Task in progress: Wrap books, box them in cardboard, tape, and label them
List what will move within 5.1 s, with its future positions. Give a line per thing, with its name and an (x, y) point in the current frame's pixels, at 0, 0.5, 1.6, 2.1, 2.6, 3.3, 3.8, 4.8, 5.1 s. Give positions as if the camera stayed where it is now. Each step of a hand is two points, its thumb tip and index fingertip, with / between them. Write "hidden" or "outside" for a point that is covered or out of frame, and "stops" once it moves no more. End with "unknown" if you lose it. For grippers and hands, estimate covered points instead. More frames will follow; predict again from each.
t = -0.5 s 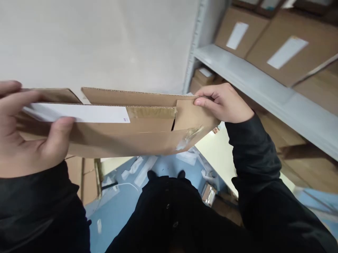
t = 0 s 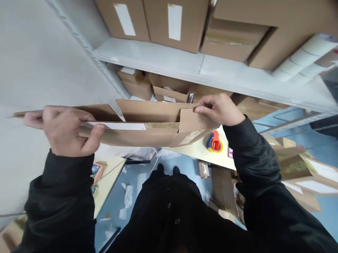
brown cardboard box with white labels: (140, 126) (158, 114) (168, 119) (173, 120) (172, 121) (173, 125) (178, 124) stops
right hand: (194, 108)/(197, 108) (203, 108)/(204, 112) (197, 107)/(198, 107) (192, 105)/(194, 105) (188, 102)/(190, 103) (206, 139)/(204, 122) (202, 139)/(202, 137) (203, 140)/(204, 140) (203, 143)/(203, 144)

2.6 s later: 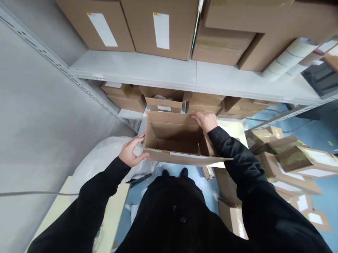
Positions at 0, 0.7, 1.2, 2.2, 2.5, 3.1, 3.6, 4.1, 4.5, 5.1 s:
brown cardboard box with white labels: (178, 138) (179, 140) (186, 140) (185, 141) (187, 140) (186, 142) (188, 142) (188, 142) (188, 141) (193, 135)
smartphone with pink screen: (238, 149) (238, 149) (238, 149) (238, 149) (238, 149) (238, 149) (238, 149) (239, 140) (236, 150) (236, 150)
left hand: (150, 156)/(150, 143) (152, 151)/(154, 146) (161, 147)/(160, 145) (162, 147)/(162, 147) (162, 148)/(162, 148) (161, 148)/(152, 135) (164, 149)/(160, 132) (193, 153)/(192, 136) (191, 155)/(188, 136) (198, 148)/(186, 126)
right hand: (192, 116)/(193, 116) (221, 155)/(213, 135) (214, 153)/(212, 150) (215, 154)/(215, 153) (214, 156)/(214, 156) (214, 153)/(224, 139) (213, 142)/(210, 141) (233, 140)/(230, 140) (216, 153)/(217, 149) (213, 149)/(216, 149)

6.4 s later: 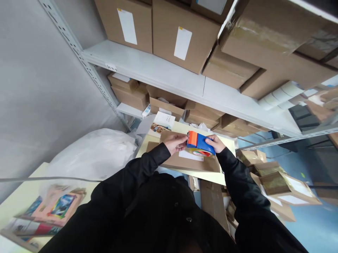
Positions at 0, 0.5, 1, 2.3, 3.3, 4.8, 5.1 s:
brown cardboard box with white labels: (187, 156) (187, 156) (187, 156) hidden (192, 151) (192, 149) (187, 147)
blue and orange tape dispenser: (200, 144) (199, 145) (199, 146) (202, 148) (237, 159) hidden (231, 160)
right hand: (205, 140)/(209, 146) (203, 142)/(207, 146) (203, 143)/(207, 147) (203, 143)/(208, 148) (235, 154)/(238, 159) unknown

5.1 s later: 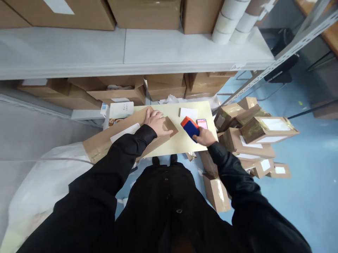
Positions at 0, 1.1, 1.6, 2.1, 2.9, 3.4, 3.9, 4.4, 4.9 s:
brown cardboard box with white labels: (127, 138) (126, 136) (131, 134) (140, 139) (124, 142) (125, 136) (125, 131) (128, 132) (132, 128)
blue and orange tape dispenser: (191, 129) (176, 141) stops
left hand: (172, 132)/(167, 123) (101, 166)/(95, 153) unknown
right hand: (193, 135)/(196, 132) (166, 133)/(164, 128) (165, 122)/(167, 121) (166, 142)/(173, 129) (175, 138)/(171, 130) (174, 119)/(172, 119) (161, 138)/(166, 135) (161, 136)/(161, 106) (156, 114)/(161, 93)

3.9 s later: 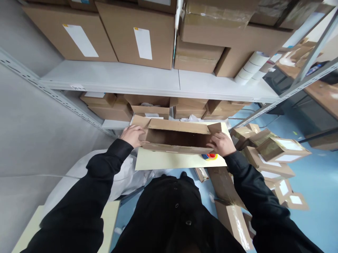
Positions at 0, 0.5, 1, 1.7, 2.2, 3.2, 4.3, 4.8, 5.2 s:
brown cardboard box with white labels: (177, 137) (177, 140) (178, 137) (181, 138) (182, 139) (192, 133) (184, 134) stops
white foam wrapping sheet: (136, 133) (136, 133) (136, 133) (136, 133) (136, 133) (136, 133) hidden (140, 127) (147, 127)
left hand: (146, 142)/(146, 136) (153, 162)/(149, 131) (157, 160)/(149, 130) (159, 163)/(148, 135) (152, 145)/(136, 133) (131, 138)/(142, 134) unknown
right hand: (207, 145)/(209, 143) (201, 145)/(203, 121) (196, 127)/(199, 112) (200, 135)/(206, 120) (196, 155)/(198, 142) (155, 157)/(142, 142) (156, 158)/(140, 148) (156, 156)/(141, 148) (152, 155)/(140, 149)

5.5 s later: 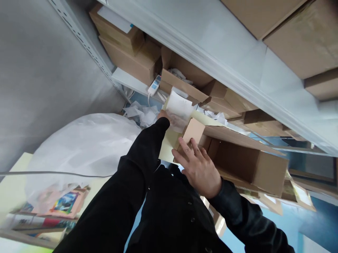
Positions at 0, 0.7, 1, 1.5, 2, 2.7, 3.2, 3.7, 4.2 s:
brown cardboard box with white labels: (232, 158) (233, 154) (234, 156) (245, 177) (245, 177) (252, 170) (249, 170) (234, 156) (231, 156)
white book with picture on cover: (184, 114) (281, 149) hidden outside (262, 177) (283, 198) (283, 198) hidden hidden
white foam wrapping sheet: (182, 114) (247, 132) hidden outside (266, 181) (319, 226) (319, 226) hidden hidden
right hand: (184, 165)/(172, 152) (184, 169)/(175, 148) (197, 195)/(192, 172) (320, 195)/outside (244, 161)/(243, 147) (274, 175)/(276, 163) (264, 192)/(247, 172) (260, 157)/(278, 141) (242, 160)/(246, 145)

